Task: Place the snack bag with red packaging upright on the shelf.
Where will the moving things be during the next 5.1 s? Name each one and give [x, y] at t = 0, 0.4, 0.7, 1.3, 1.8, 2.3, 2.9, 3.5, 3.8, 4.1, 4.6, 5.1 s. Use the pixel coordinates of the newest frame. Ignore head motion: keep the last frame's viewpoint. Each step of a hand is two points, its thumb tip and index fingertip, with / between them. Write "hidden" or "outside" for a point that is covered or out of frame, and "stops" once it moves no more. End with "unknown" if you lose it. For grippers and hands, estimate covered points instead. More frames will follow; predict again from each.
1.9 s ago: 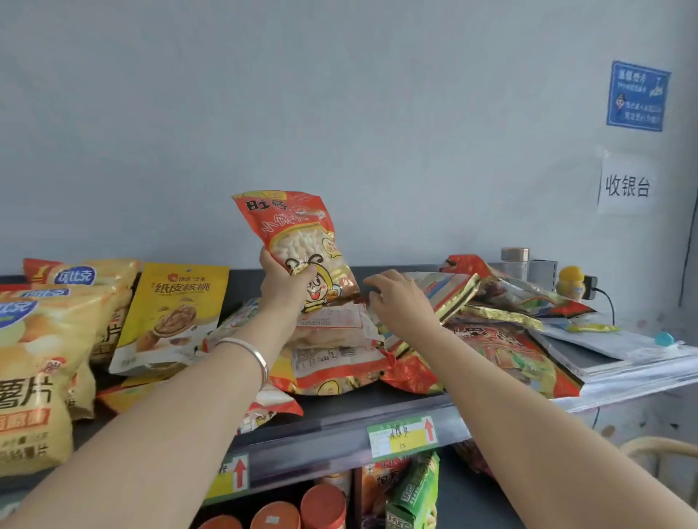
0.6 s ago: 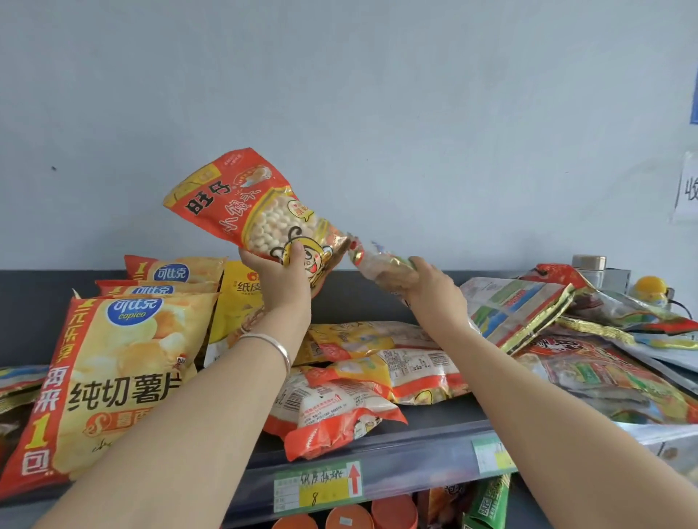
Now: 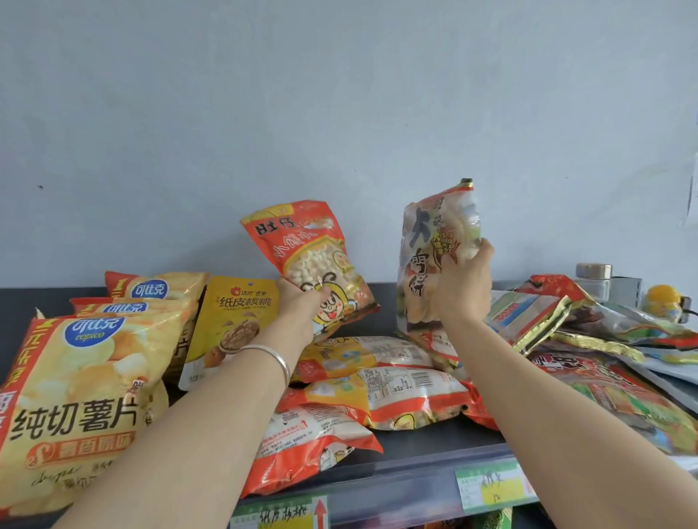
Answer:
red snack bag with bee cartoon: [311, 265] [359, 278] [333, 269] [311, 252] [361, 258] [376, 256] [371, 216] [337, 213] [330, 259] [335, 264] [343, 297] [335, 298]
clear rice cracker bag: [438, 257] [472, 305] [489, 306] stops
red snack bag with cow-costume boy: [360, 354] [360, 354] [360, 354] [360, 354] [360, 354] [346, 350] [375, 332] [357, 327] [387, 340] [417, 353] stops
left hand: [328, 286]/[296, 276] [357, 313]/[333, 288] [333, 302]/[309, 278] [301, 297]/[281, 266] [314, 313]/[309, 306] [319, 344]/[309, 324] [377, 339]/[383, 316] [372, 352]/[363, 345] [377, 356]/[384, 339] [311, 318]/[317, 335] [329, 315]/[307, 280] [328, 345]/[320, 303]
right hand: [455, 255]/[482, 239] [439, 315]/[422, 301] [361, 299]/[378, 280] [295, 290]/[318, 280] [343, 283]/[375, 285] [355, 280]/[386, 283] [347, 245]/[379, 247] [317, 239]/[351, 245] [315, 268]/[345, 282] [329, 282]/[359, 286] [346, 307]/[364, 310] [356, 314]/[381, 286]

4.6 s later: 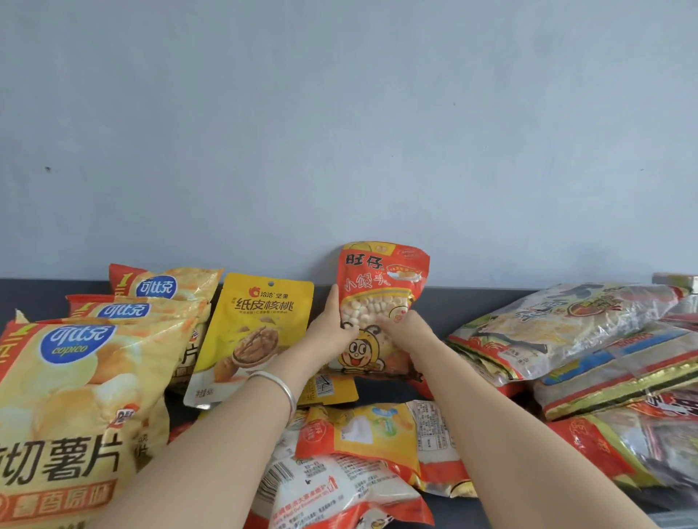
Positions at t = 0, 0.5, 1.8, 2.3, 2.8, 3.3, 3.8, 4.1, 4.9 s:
red snack bag with bee cartoon: [377, 305] [368, 307] [382, 338] stops
red snack bag with cow-costume boy: [333, 489] [333, 489] [333, 489] [295, 497] [297, 472] [308, 407] [303, 324] [325, 313] [394, 322]
left hand: [358, 324]/[333, 281] [357, 359]/[348, 308] [232, 413]/[243, 383] [251, 444]/[257, 454] [221, 410]/[251, 420] [277, 371]/[265, 365] [319, 342]/[313, 358] [335, 314]/[291, 312] [379, 361]/[344, 322]
right hand: [377, 314]/[397, 317] [389, 323]/[419, 291] [275, 453]/[287, 454] [269, 472]/[321, 478] [303, 493]/[314, 437] [352, 398]/[360, 367] [357, 347]/[373, 341] [373, 334]/[375, 331] [408, 350]/[405, 330]

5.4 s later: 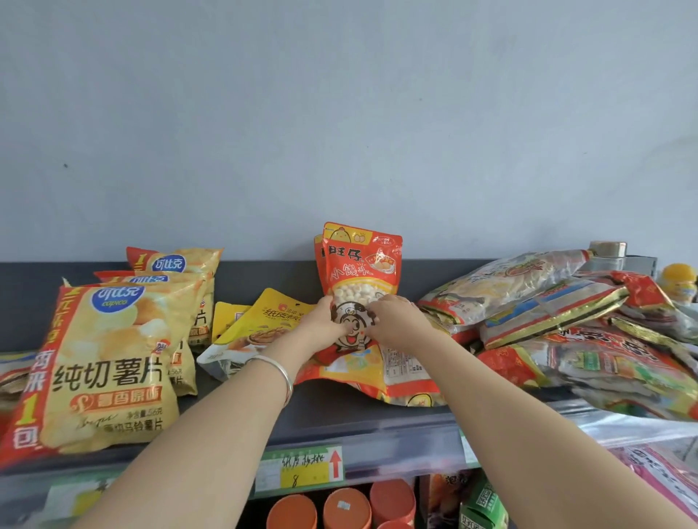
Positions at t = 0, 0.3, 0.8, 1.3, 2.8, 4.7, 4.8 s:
red snack bag with cow-costume boy: [360, 286] [362, 282] [368, 248] stops
red snack bag with bee cartoon: [382, 376] [382, 376] [417, 374] [394, 332] [384, 326] [366, 329] [366, 329]
yellow walnut pouch: [256, 333] [256, 333] [256, 333] [256, 333] [256, 333] [265, 315] [264, 312]
left hand: [355, 322]/[332, 294] [342, 338]/[332, 327] [325, 341]/[328, 346] [289, 280]/[274, 276] [374, 307]/[346, 308] [277, 329]/[254, 312] [281, 332]/[256, 310]
right hand: [366, 324]/[368, 310] [349, 344]/[354, 337] [348, 377]/[348, 349] [379, 290]/[380, 298] [380, 315]/[390, 289] unknown

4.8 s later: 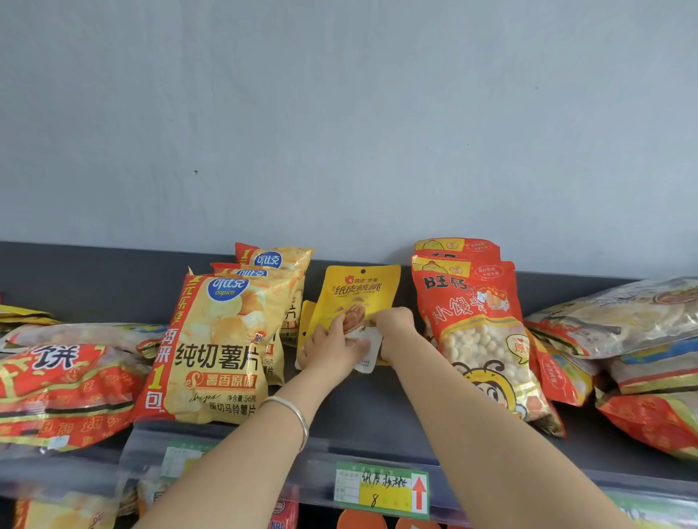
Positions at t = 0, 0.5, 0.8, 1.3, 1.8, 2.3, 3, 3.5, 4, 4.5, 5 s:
yellow walnut pouch: [351, 314] [385, 270] [390, 291] [385, 287] [383, 280] [409, 280] [434, 280] [388, 287] [389, 291] [356, 309] [353, 301]
yellow walnut pouch: [306, 322] [349, 336] [345, 336] [348, 334] [347, 322] [338, 303] [353, 299] [335, 296] [343, 297] [356, 240] [354, 239]
left hand: [366, 336]/[342, 310] [345, 333]/[330, 314] [329, 352]/[320, 335] [320, 343]/[321, 328] [322, 330]/[333, 317] [355, 277]/[338, 257] [376, 280]/[362, 271] [342, 298]/[348, 305] [345, 302]/[358, 314] [339, 316]/[310, 300] [329, 304]/[312, 303]
right hand: [367, 320]/[371, 314] [417, 276]/[394, 270] [424, 300]/[403, 276] [417, 287]/[401, 265] [417, 286]/[402, 261] [452, 296]/[419, 269] [479, 294]/[455, 277] [430, 297]/[416, 279] [433, 300]/[420, 280] [382, 320]/[379, 301] [379, 315]/[376, 306]

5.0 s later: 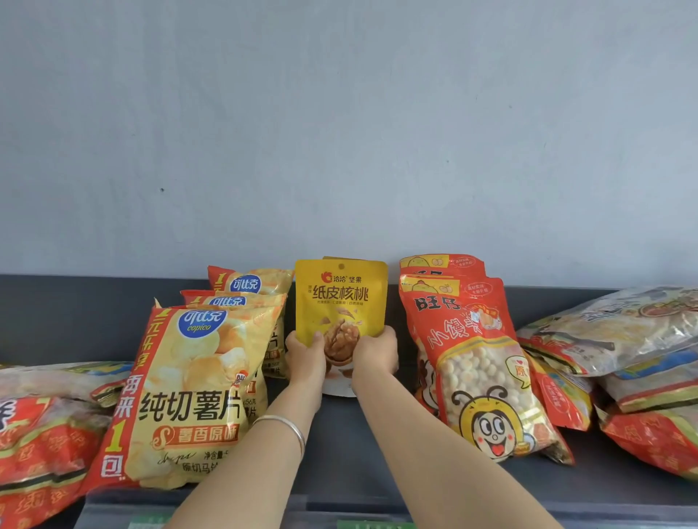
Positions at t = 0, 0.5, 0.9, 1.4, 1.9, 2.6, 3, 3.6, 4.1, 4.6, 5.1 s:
clear rice cracker bag: [616, 329] [616, 329] [616, 329] [616, 329] [616, 329] [634, 324] [618, 325] [643, 321] [654, 314] [684, 316] [622, 337]
red snack bag with cow-costume boy: [563, 393] [563, 393] [563, 393] [563, 393] [563, 393] [563, 393] [563, 393] [574, 395] [575, 390] [590, 346] [558, 319]
gold-edged striped snack bag: [652, 378] [652, 378] [652, 378] [652, 378] [652, 378] [652, 378] outside outside stops
left hand: [314, 330]/[295, 329] [316, 326]/[297, 337] [302, 323]/[309, 331] [313, 342]/[283, 335] [358, 325]/[351, 320] [578, 373]/[564, 351] outside/[688, 337] [577, 360]/[577, 360] [575, 436]/[548, 379] [572, 297]/[577, 304] [536, 295]/[528, 250]
right hand: [368, 339]/[364, 329] [371, 339]/[389, 322] [368, 324]/[391, 323] [360, 325]/[395, 320] [382, 319]/[400, 304] [626, 357]/[606, 327] outside [612, 381]/[576, 354] [623, 345]/[592, 314] [609, 352]/[580, 308] [570, 294]/[577, 316]

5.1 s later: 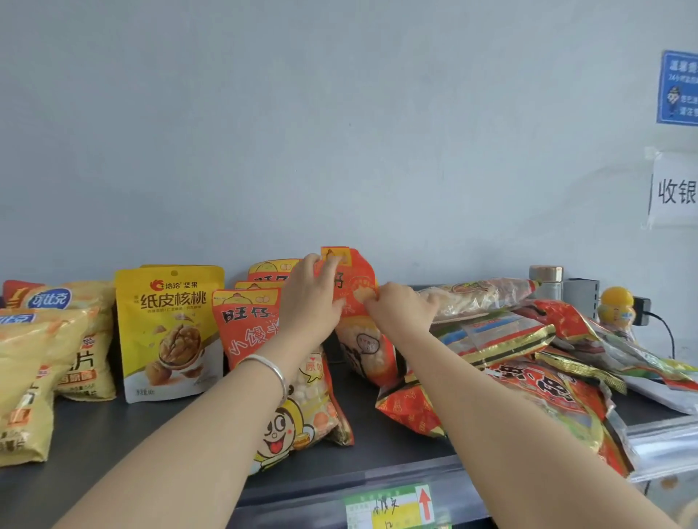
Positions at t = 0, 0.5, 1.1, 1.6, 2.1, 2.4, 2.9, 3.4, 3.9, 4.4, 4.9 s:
red snack bag with cow-costume boy: [358, 314] [365, 300] [412, 280] [279, 311] [262, 365] [266, 381] [268, 375] [288, 347] [288, 363] [288, 364] [298, 377]
left hand: [344, 294]/[336, 254] [333, 313]/[311, 288] [390, 302]/[364, 274] [285, 326]/[228, 292] [273, 359]/[208, 332] [274, 392]/[204, 347] [289, 433]/[216, 351] [301, 411]/[236, 332] [277, 370]/[237, 347] [242, 323]/[219, 319] [248, 285]/[280, 303]
right hand: [374, 292]/[379, 311] [394, 255]/[386, 285] [454, 246]/[443, 257] [293, 316]/[313, 311] [277, 348]/[316, 350] [277, 369]/[319, 370] [292, 363]/[324, 372] [300, 358]/[320, 357] [308, 358]/[345, 351] [308, 325]/[351, 295] [327, 278]/[322, 296]

